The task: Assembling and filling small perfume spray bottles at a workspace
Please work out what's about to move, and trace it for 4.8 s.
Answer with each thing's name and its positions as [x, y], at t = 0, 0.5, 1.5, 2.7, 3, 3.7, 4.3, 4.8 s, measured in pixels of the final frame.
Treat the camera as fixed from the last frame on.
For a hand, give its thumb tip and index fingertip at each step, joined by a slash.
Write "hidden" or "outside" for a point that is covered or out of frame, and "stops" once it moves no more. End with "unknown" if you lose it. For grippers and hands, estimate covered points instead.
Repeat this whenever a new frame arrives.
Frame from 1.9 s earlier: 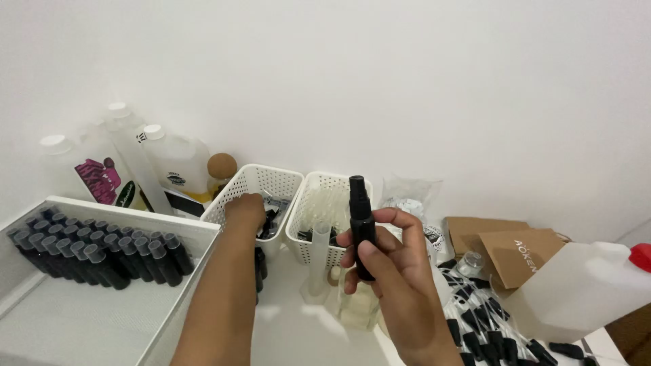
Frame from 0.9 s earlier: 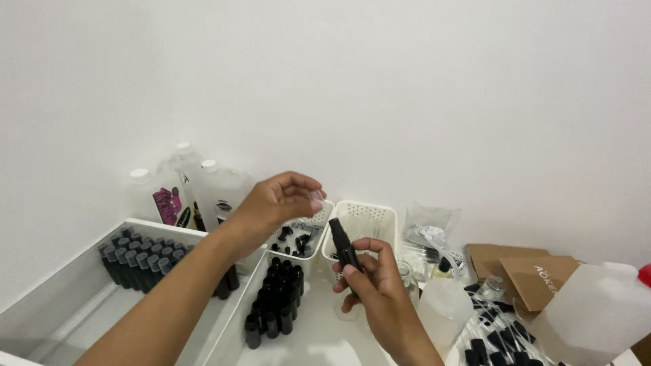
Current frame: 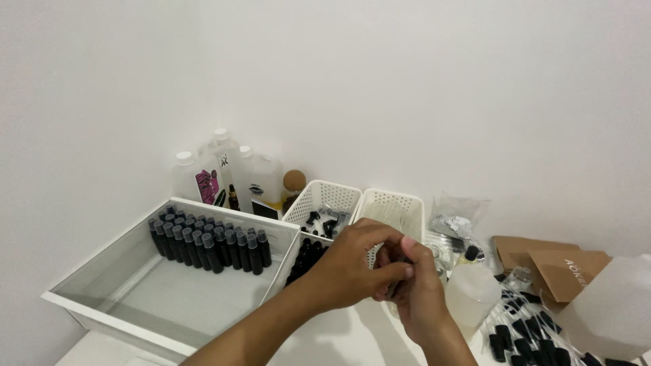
small black spray bottle: [393, 283] [241, 242] hidden hidden hidden hidden hidden hidden
small clear spray cap: [299, 224] [238, 214] hidden hidden hidden hidden hidden hidden
clear glass bottle of pale yellow liquid: [424, 278] [424, 278] [424, 278] [407, 281] [401, 293] [411, 326] [426, 291] [430, 292]
left hand: [408, 272]/[404, 255] [243, 221]/[242, 209] [238, 241]/[236, 228] [364, 302]/[367, 282] [364, 303]/[367, 284] [371, 311]/[369, 298] stops
right hand: [407, 239]/[391, 272] [446, 235]/[416, 225] [473, 246]/[461, 225] [405, 295]/[437, 262] [400, 307]/[434, 277] [398, 340]/[447, 305] [409, 293]/[425, 234] [409, 292]/[411, 248]

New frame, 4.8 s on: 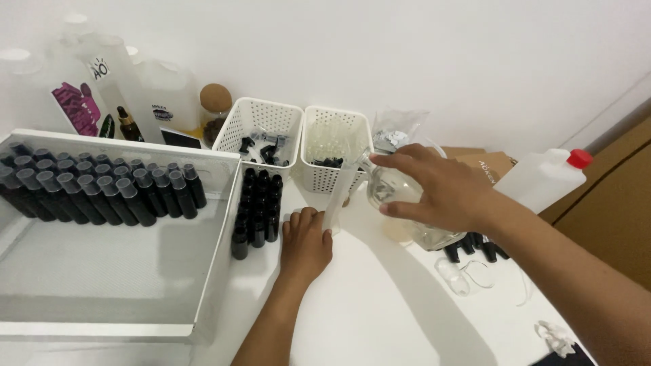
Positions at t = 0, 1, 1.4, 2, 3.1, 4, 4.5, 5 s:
clear glass bottle of pale yellow liquid: [410, 205] [420, 198] stops
right hand: [385, 209]/[379, 164] [386, 203]/[372, 157] [385, 202]/[372, 155] [388, 199]/[373, 155] [388, 201]/[365, 152] stops

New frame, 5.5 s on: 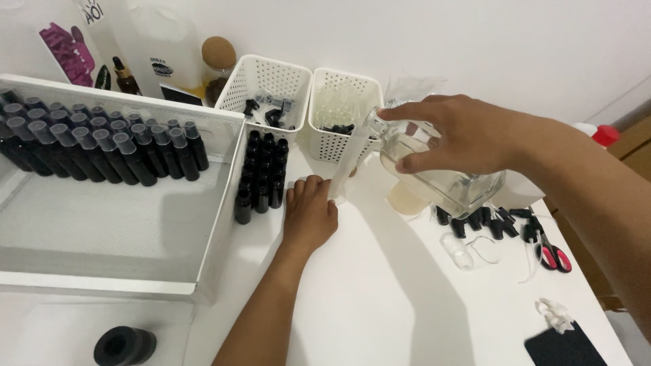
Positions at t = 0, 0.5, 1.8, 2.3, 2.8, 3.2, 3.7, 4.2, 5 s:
clear glass bottle of pale yellow liquid: [439, 166] [441, 166] [440, 167] [440, 167] [441, 167] [441, 166] [438, 167] [393, 192] [379, 178]
right hand: [400, 167]/[379, 113] [399, 166]/[379, 114] [400, 166]/[379, 114] [401, 165]/[380, 114] [399, 167]/[380, 114] [399, 167]/[379, 114] [398, 166]/[379, 113] [379, 194]/[405, 143] [367, 189]/[413, 150]

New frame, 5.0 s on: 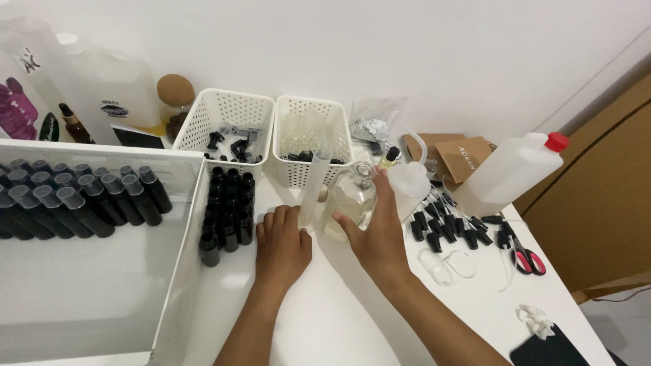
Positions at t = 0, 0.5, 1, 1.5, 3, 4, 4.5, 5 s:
plastic squeeze wash bottle with curved spout: [408, 189] [408, 189] [406, 192] [430, 201] [418, 239] [421, 244] [407, 244] [388, 244]
right hand: [336, 217]/[377, 174] [343, 202]/[361, 198] [380, 201]/[424, 185] [414, 211]/[447, 187] [414, 239]/[444, 207] [416, 239]/[443, 205] [404, 237]/[433, 198] [389, 237]/[414, 203]

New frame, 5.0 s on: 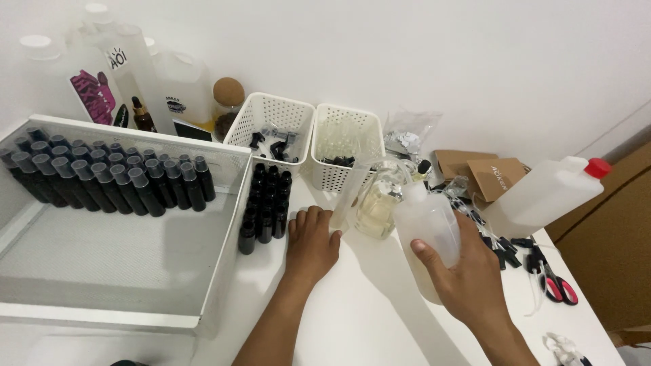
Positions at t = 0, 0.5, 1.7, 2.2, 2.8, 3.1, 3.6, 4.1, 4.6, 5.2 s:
plastic squeeze wash bottle with curved spout: [428, 240] [433, 241] [449, 207] [446, 191] stops
tall plastic graduated cylinder: [346, 198] [346, 198] [346, 198] [346, 198] [346, 198] [354, 192] [388, 203] [448, 218] [412, 216] [407, 208]
small clear measuring beaker: [469, 284] [469, 284] [469, 284] [469, 284] [369, 231] [323, 207] [327, 204] [333, 207] [337, 211] [337, 212]
left hand: [338, 234]/[331, 218] [339, 233]/[331, 217] [327, 212]/[331, 205] [324, 213]/[327, 221] [372, 246]/[366, 215] [332, 222]/[313, 192] [334, 217]/[316, 191] [344, 220]/[324, 194] [347, 226]/[329, 198] [346, 227]/[328, 198]
right hand: [420, 242]/[446, 213] [420, 243]/[446, 213] [429, 212]/[460, 198] [454, 256]/[482, 240] [362, 237]/[382, 204] [364, 181]/[383, 157] [394, 188]/[398, 175] [456, 193]/[444, 184] [399, 207]/[390, 193] [388, 203]/[380, 190]

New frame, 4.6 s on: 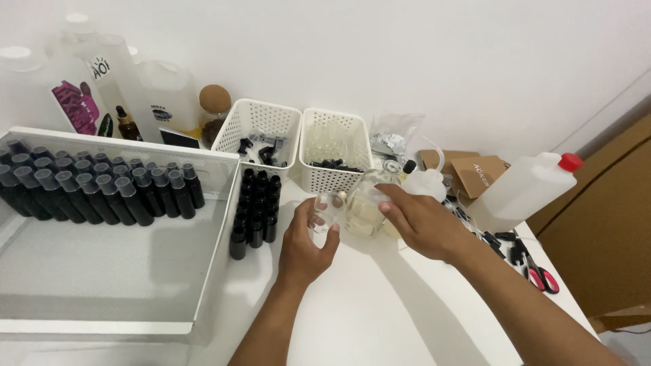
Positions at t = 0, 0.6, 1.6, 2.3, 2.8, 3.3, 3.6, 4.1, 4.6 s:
tall plastic graduated cylinder: [399, 215] [393, 207] [394, 203] [395, 202] [395, 201] [395, 200] stops
right hand: [385, 206]/[376, 193] [374, 203]/[367, 191] [372, 197]/[367, 185] stops

